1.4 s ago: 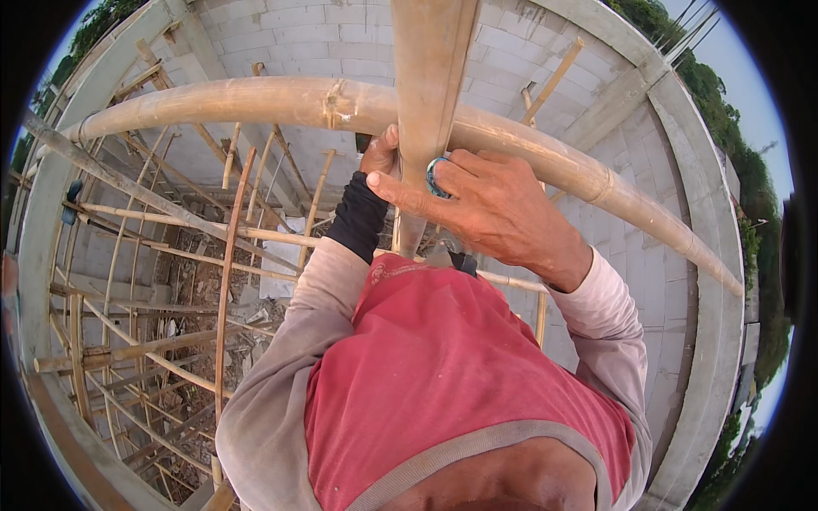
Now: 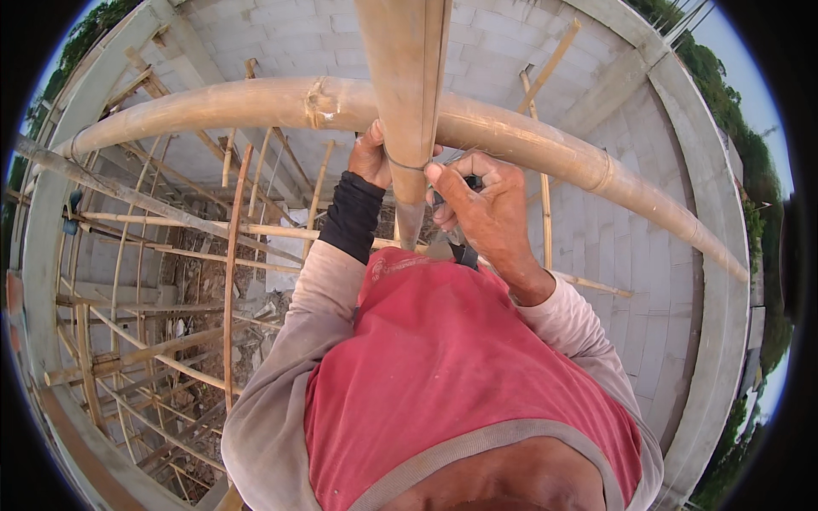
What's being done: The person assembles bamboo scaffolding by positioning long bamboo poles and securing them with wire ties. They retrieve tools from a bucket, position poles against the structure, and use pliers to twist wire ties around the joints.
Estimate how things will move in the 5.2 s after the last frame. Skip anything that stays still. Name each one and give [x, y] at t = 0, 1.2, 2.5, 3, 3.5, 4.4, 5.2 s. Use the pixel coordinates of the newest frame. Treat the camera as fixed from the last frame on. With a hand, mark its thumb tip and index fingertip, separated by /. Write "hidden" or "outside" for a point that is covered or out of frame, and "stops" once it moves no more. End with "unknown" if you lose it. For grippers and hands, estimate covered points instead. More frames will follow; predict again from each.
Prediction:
long thick bamboo pole: [360, 106] [428, 121] [412, 118] [432, 120] [391, 96] [369, 99] [418, 104]
teal-handled wire twisting tool: [445, 192] [424, 214] [416, 207] [451, 170] [411, 138] [528, 149] hidden
thin wire tie: [409, 166] [412, 173] [402, 175] [411, 172] [425, 168] [455, 160] [455, 160]
left hand: [368, 122]/[416, 99] [373, 128]/[408, 92] [357, 111]/[397, 81] [375, 109]/[421, 86] [350, 78]/[374, 57] [340, 114]/[356, 93] [313, 115]/[360, 74]
right hand: [437, 179]/[440, 179] [427, 186]/[422, 191] [425, 165]/[406, 187] [434, 191]/[434, 181] [399, 173]/[424, 173] [493, 162]/[503, 159] [633, 173]/[612, 154]

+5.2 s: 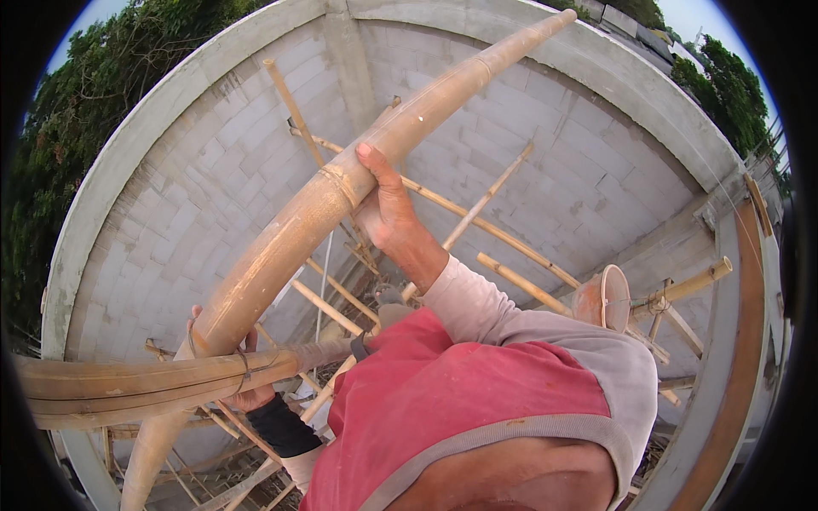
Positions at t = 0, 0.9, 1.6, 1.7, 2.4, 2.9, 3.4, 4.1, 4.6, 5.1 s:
long thick bamboo pole: [220, 326] [240, 330] [224, 335] [225, 338] [226, 335] [227, 334] [233, 333] [231, 337] [226, 332] [230, 317]
left hand: [199, 391]/[188, 331] [226, 382]/[221, 351] [220, 390]/[221, 360] [221, 391]/[223, 360] [225, 387]/[222, 358] [232, 378]/[226, 356] [234, 375]/[229, 352] [226, 378]/[227, 353] [220, 381]/[221, 352] [227, 337]/[227, 309]
right hand: [368, 146]/[353, 145] [374, 181]/[353, 173] [372, 165]/[349, 161] [372, 168]/[350, 166] [374, 163]/[349, 163] [374, 166]/[351, 164] [375, 176]/[351, 168] [373, 172]/[352, 168] [375, 164]/[350, 159] [394, 145]/[363, 139]

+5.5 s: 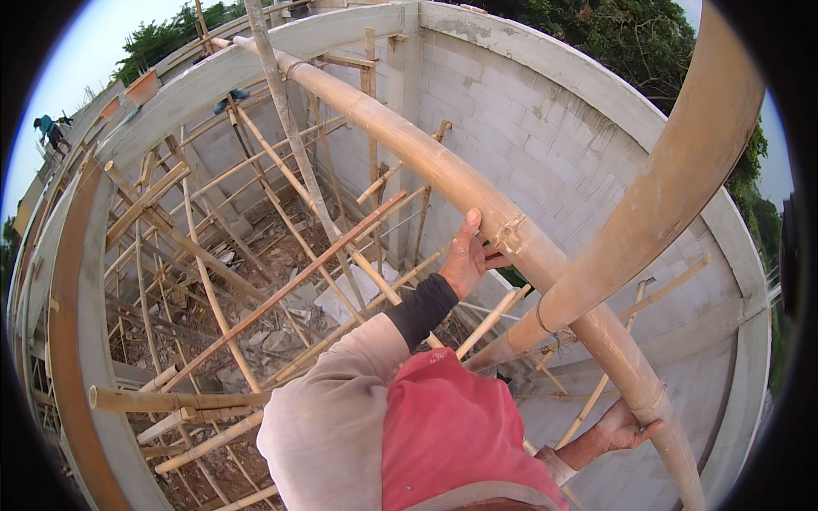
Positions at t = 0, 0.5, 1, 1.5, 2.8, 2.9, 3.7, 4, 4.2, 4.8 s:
long thick bamboo pole: [544, 264] [546, 268] [572, 309] [559, 285] [588, 313] stops
teal-handled wire twisting tool: hidden hidden hidden hidden [543, 365] [549, 362] [576, 349] [573, 341] [535, 360] [547, 364]
left hand: [473, 213]/[498, 211] [366, 112]/[361, 122] [591, 98]/[602, 47] [496, 173]/[534, 155] [533, 333]/[556, 302] [532, 333]/[558, 303] [535, 321]/[560, 295] [537, 322]/[561, 287] [537, 321]/[560, 291] [500, 277]/[534, 274]
right hand: [661, 417]/[664, 392] [661, 418]/[664, 390] [659, 426]/[665, 396] [634, 407]/[638, 368] [554, 337]/[543, 346] [565, 334]/[551, 346] [555, 366]/[566, 349] [553, 351]/[557, 354] [549, 346]/[534, 354] [592, 358]/[547, 339]

